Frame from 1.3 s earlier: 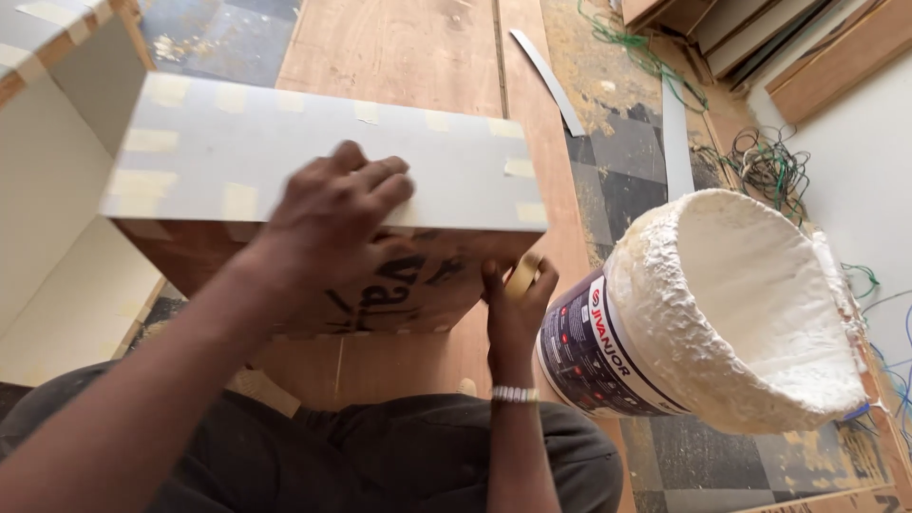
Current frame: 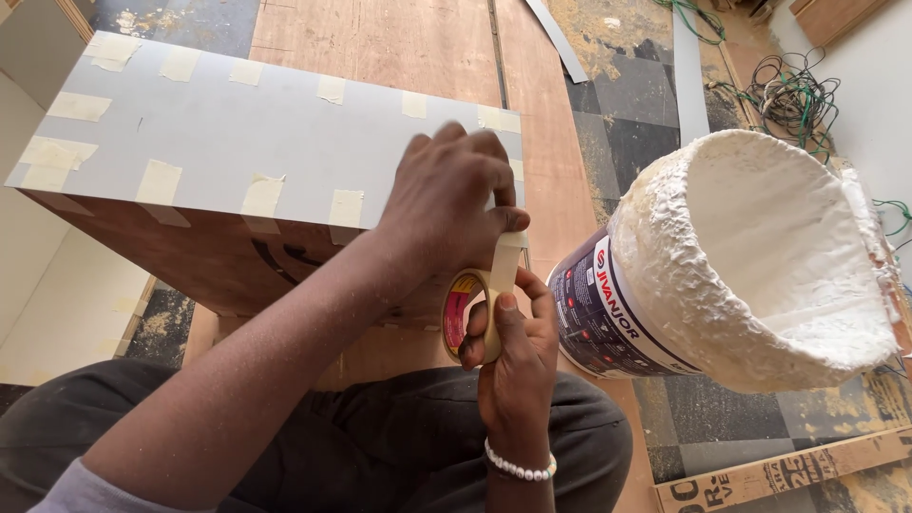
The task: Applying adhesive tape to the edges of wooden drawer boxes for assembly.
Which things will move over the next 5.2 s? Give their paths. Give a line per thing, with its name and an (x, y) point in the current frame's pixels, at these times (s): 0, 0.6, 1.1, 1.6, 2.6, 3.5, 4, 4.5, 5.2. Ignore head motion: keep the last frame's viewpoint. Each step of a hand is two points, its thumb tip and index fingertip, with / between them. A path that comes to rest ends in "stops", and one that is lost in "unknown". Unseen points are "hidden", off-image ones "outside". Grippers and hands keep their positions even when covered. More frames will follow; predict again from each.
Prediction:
roll of masking tape: (472, 316) (460, 328) (451, 312) (443, 317) (406, 316) hidden hidden hidden hidden
left hand: (524, 222)/(496, 203) (506, 265)/(503, 201) (519, 246)/(513, 198) (479, 248)/(451, 215) (455, 232)/(433, 192) (434, 206)/(425, 204) (411, 237)/(418, 171) (131, 249)/outside (201, 290)/(200, 281)
right hand: (512, 293)/(512, 270) (496, 268)/(480, 283) (428, 318)/(431, 309) (444, 344)/(535, 279) (434, 256)/(417, 264) unknown

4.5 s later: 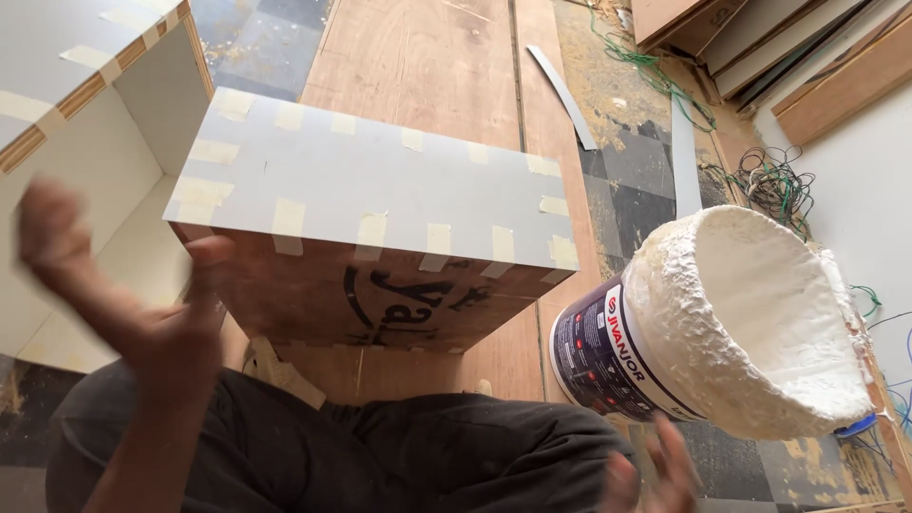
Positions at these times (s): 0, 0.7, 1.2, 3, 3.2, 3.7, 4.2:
plywood drawer box with taped grey laminate: (373, 228) (348, 229) (467, 204) (524, 228) (527, 235) (530, 233) (518, 231)
left hand: (235, 250)/(102, 205) (247, 295)/(244, 286) (513, 302)/(501, 273) (180, 316)/(181, 266) (398, 266)/(400, 243) (544, 209)/(529, 198) (343, 317)/(346, 318)

